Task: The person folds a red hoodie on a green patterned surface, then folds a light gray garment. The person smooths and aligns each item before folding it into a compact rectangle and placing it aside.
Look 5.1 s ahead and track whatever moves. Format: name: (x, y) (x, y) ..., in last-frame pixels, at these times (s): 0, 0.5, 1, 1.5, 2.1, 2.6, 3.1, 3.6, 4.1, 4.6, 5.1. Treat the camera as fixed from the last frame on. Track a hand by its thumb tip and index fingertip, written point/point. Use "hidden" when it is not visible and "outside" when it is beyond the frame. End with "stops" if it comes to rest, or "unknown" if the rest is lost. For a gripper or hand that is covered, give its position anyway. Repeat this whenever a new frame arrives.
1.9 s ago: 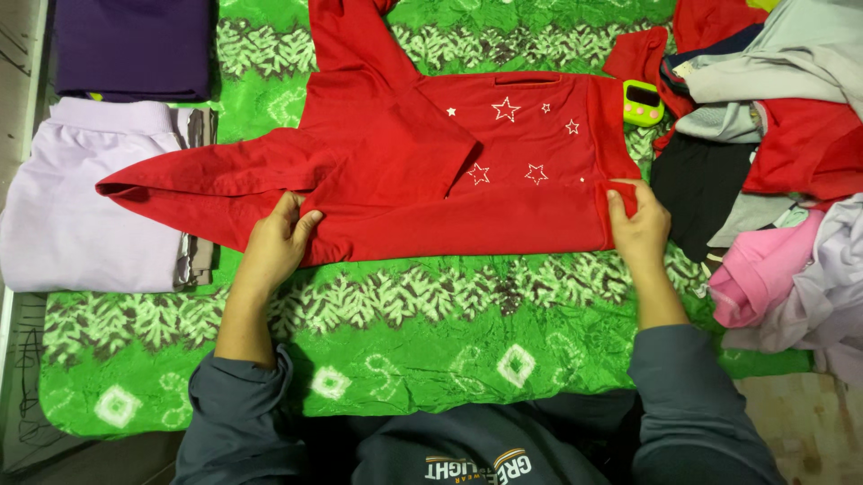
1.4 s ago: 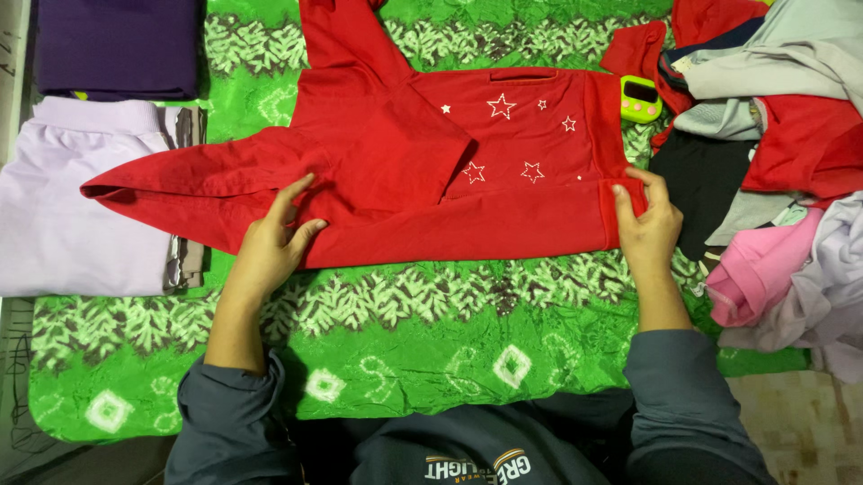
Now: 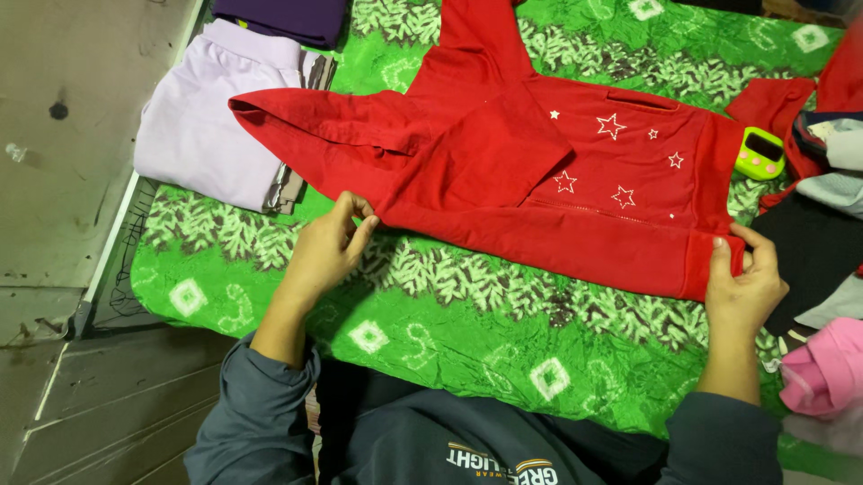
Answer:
left hand: (373, 225)/(360, 217) (376, 233)/(360, 220) (475, 208)/(472, 158) (497, 222)/(487, 153) (503, 227)/(475, 141) (499, 220)/(475, 143) (518, 212)/(537, 188) (517, 224)/(513, 208) stops
right hand: (721, 243)/(733, 236) (712, 239)/(729, 235) (677, 238)/(717, 214) (655, 191)/(678, 161) (572, 96)/(580, 46) (512, 224)/(516, 202) (516, 218)/(527, 206) (533, 221)/(533, 201) (530, 220)/(532, 199) (532, 220)/(533, 198) (537, 223)/(553, 209)

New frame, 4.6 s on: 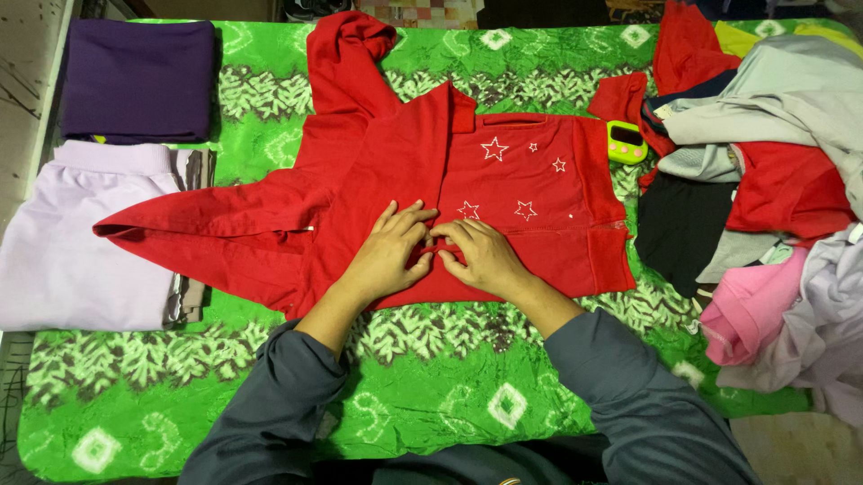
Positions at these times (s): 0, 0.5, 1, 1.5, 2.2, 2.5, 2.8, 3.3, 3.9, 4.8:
left hand: (428, 259)/(423, 245) (430, 256)/(421, 245) (429, 250)/(419, 241) (426, 255)/(405, 191) (344, 265)/(318, 206) (349, 279)/(316, 205) (346, 298)/(317, 205) (342, 292)/(320, 207) (343, 292)/(321, 208) (305, 306)/(299, 275)
right hand: (444, 253)/(438, 234) (450, 255)/(460, 238) (603, 235)/(615, 226) (482, 295)/(475, 239) (497, 149)/(491, 128) (448, 108)/(449, 95) (452, 138)/(447, 129) (601, 199)/(591, 194) (573, 250)/(590, 236) (611, 237)/(636, 198)

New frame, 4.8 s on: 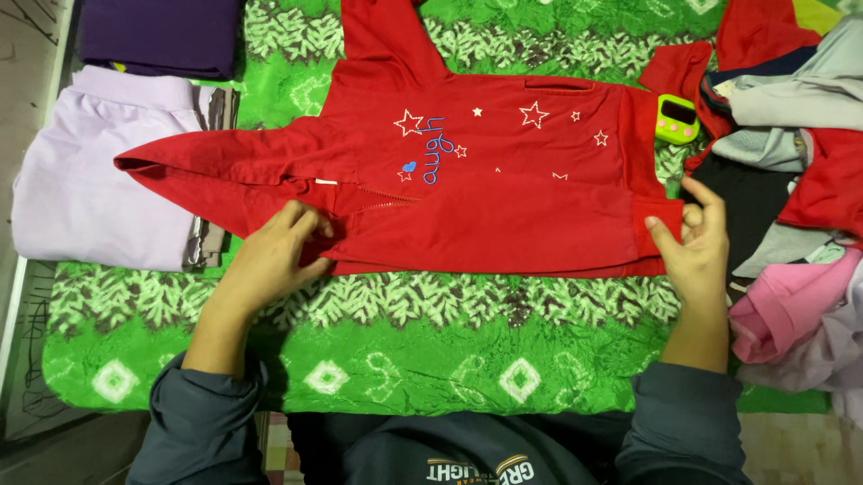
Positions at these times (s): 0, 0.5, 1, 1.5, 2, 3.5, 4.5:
left hand: (328, 264)/(324, 232) (310, 271)/(317, 254) (384, 239)/(399, 210) (477, 253)/(485, 202) (484, 266)/(483, 198) (483, 270)/(467, 194) (429, 273)/(414, 193)
right hand: (650, 223)/(684, 183) (644, 214)/(675, 183) (631, 221)/(653, 188) (640, 234)/(665, 195) (503, 231)/(519, 174) (511, 446)/(460, 363) (457, 248)/(469, 193)

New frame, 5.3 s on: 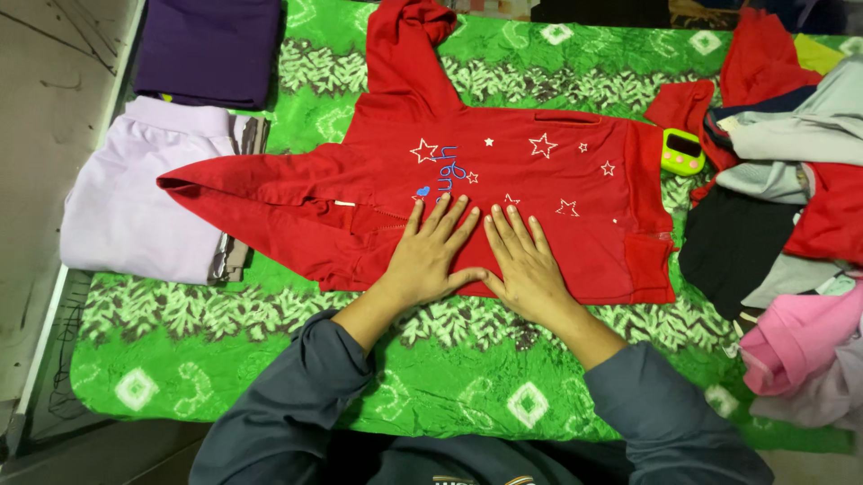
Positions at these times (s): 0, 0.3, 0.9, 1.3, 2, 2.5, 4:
left hand: (486, 276)/(474, 209) (486, 291)/(477, 209) (482, 290)/(472, 206) (481, 287)/(459, 203) (332, 249)/(314, 196) (347, 61)/(347, 71) (384, 213)/(384, 200)
right hand: (480, 274)/(490, 219) (516, 268)/(544, 216) (527, 246)/(558, 190) (466, 260)/(467, 204) (463, 255)/(469, 203) (463, 259)/(468, 207) (520, 197)/(525, 160)

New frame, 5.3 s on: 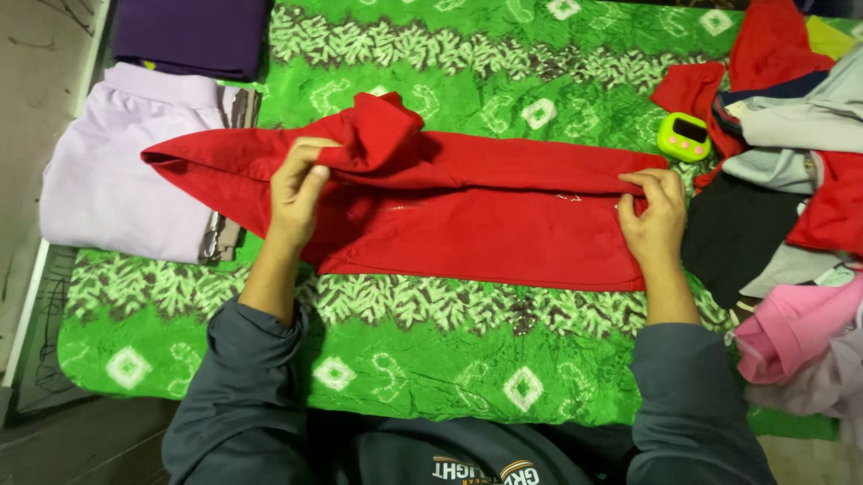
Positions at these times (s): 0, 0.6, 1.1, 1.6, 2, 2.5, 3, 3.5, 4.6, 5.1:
left hand: (327, 169)/(336, 161) (388, 196)/(390, 185) (377, 185)/(388, 172) (344, 106)/(336, 84) (358, 123)/(358, 104) (344, 129)/(352, 126) (332, 121)/(340, 121) (336, 128)/(349, 127) (349, 132)/(343, 120) (349, 125)/(339, 124)
right hand: (626, 195)/(625, 179) (628, 192)/(626, 180) (627, 195)/(626, 181) (639, 199)/(620, 180) (654, 195)/(647, 172) (664, 195)/(662, 185) (693, 190)/(690, 188) (619, 188)/(610, 181) (455, 251)/(454, 236) (634, 170)/(633, 153)

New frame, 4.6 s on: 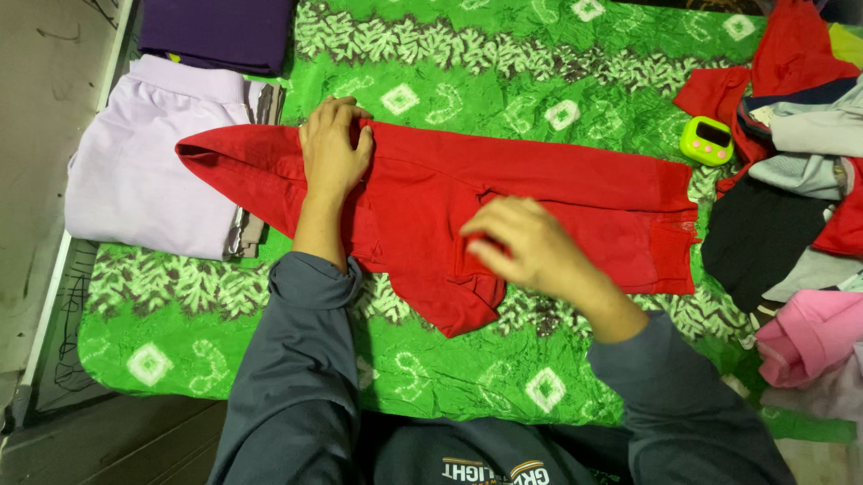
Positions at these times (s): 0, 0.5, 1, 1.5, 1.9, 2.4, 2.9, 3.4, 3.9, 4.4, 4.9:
left hand: (369, 129)/(364, 116) (370, 121)/(360, 120) (373, 116)/(366, 101) (458, 193)/(442, 126) (459, 196)/(440, 124) (460, 199)/(437, 123) (428, 166)/(402, 103) (397, 130)/(395, 88) (429, 158)/(424, 120) (417, 146)/(428, 129) (400, 140)/(391, 132)
right hand: (476, 250)/(475, 235) (654, 173)/(653, 157) (646, 168)/(654, 143) (477, 182)/(487, 128) (600, 183)/(637, 139) (530, 187)/(558, 127) (448, 193)/(452, 148) (449, 193)/(452, 147) (439, 260)/(435, 225) (556, 273)/(561, 256) (677, 172)/(685, 153)

